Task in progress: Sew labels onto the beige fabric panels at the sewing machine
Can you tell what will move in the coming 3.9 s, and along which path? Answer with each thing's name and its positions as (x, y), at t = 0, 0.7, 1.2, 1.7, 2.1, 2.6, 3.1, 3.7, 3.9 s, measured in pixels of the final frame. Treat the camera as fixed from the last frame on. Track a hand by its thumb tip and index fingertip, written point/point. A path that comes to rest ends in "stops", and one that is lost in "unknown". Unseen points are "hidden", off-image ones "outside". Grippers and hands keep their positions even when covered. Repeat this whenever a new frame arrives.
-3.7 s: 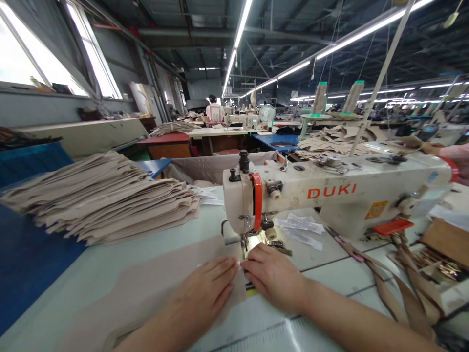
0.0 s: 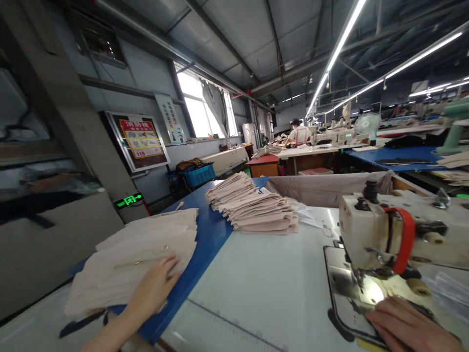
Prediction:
beige zippered fabric panel: (132, 266) (117, 271) (117, 271) hidden hidden hidden hidden hidden hidden
beige zippered fabric panel: hidden (155, 278) (214, 284) (279, 277) (290, 275) (289, 276) (289, 275) (294, 301) (289, 300)
white label: hidden hidden hidden hidden outside hidden hidden (416, 345) (377, 333)
left hand: (189, 263)/(187, 261) (174, 253)/(170, 263) (255, 281)/(259, 280) (318, 313)/(322, 284) (327, 328)/(340, 295) (327, 325)/(340, 292) (325, 322)/(338, 290) outside/(407, 327) (370, 332)/(370, 333)

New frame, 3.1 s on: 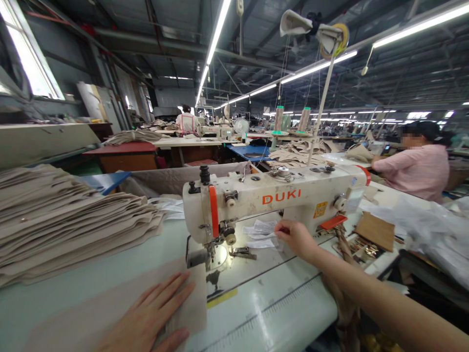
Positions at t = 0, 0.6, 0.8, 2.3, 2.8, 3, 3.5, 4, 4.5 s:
beige zippered fabric panel: (125, 315) outside outside (101, 344) (98, 347) (90, 349) (99, 334) (120, 304) (127, 297)
white label: hidden (218, 302) (197, 314) (199, 294) (200, 296) (198, 291) (202, 282) (209, 264) (210, 262)
left hand: (177, 331)/(192, 286) (209, 334)/(215, 291) (187, 322)/(194, 319) (185, 299)/(201, 299) (183, 302)/(200, 300) (188, 302)/(202, 298) (198, 309)/(208, 284) (206, 283)/(213, 266) (207, 282)/(214, 266)

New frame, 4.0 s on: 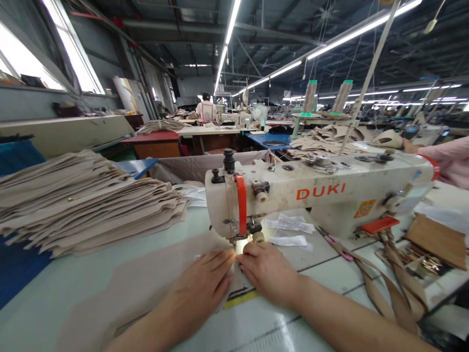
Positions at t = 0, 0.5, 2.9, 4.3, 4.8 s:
beige zippered fabric panel: (147, 291) (153, 284) hidden hidden hidden
left hand: (229, 275)/(236, 257) (230, 274)/(237, 257) outside unknown
right hand: (241, 267)/(241, 268) (241, 265)/(241, 267) (241, 289)/(234, 291) (242, 286)/(237, 290) (241, 281)/(236, 289)

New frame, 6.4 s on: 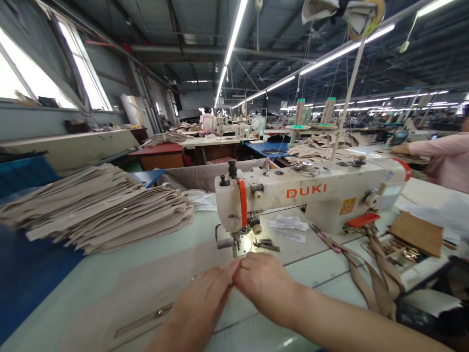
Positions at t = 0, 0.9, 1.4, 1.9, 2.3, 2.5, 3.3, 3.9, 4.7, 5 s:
beige zippered fabric panel: (150, 303) (149, 302) (162, 289) (155, 296) (153, 295) (152, 292) (160, 282) (166, 281) (166, 283) (160, 288)
white label: (237, 262) (230, 264) (216, 250) (222, 262) (228, 269) (228, 270) (231, 268) stops
white label: hidden (240, 262) (293, 223) (286, 232) (290, 236) stops
left hand: (226, 288)/(241, 266) (226, 263)/(228, 271) (208, 259)/(214, 255) (214, 267)/(222, 266) (215, 271)/(228, 273) (215, 272)/(229, 275) unknown
right hand: (237, 284)/(239, 285) (239, 271)/(236, 274) (300, 223)/(296, 227) (307, 237)/(294, 240) (248, 298)/(234, 296) (235, 303)/(227, 301) (238, 301)/(232, 300) (238, 302)/(232, 301) (240, 300)/(232, 301) (235, 295)/(230, 277)

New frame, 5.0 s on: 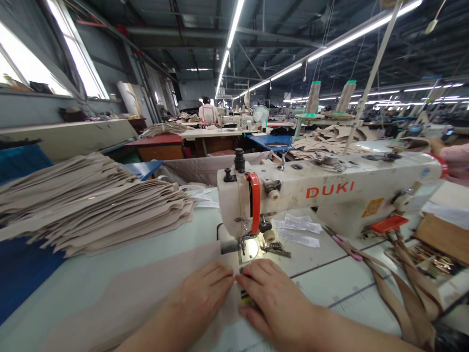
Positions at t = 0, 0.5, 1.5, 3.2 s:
beige zippered fabric panel: (150, 305) (143, 311) (167, 282) hidden
white label: (235, 276) (235, 271) (243, 251) hidden
left hand: (223, 285)/(238, 286) (225, 301)/(238, 275) (237, 275)/(245, 255) unknown
right hand: (241, 313)/(234, 289) (245, 285)/(240, 282) (251, 263)/(249, 264) (252, 278)/(248, 288)

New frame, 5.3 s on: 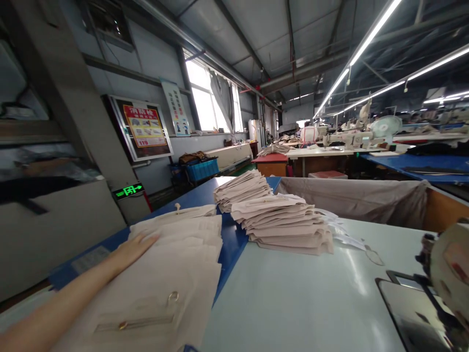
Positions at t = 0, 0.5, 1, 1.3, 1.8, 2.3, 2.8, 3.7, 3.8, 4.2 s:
beige zippered fabric panel: hidden hidden (138, 327) (138, 328) (129, 319) (121, 342) outside (117, 329) (120, 325) (113, 341)

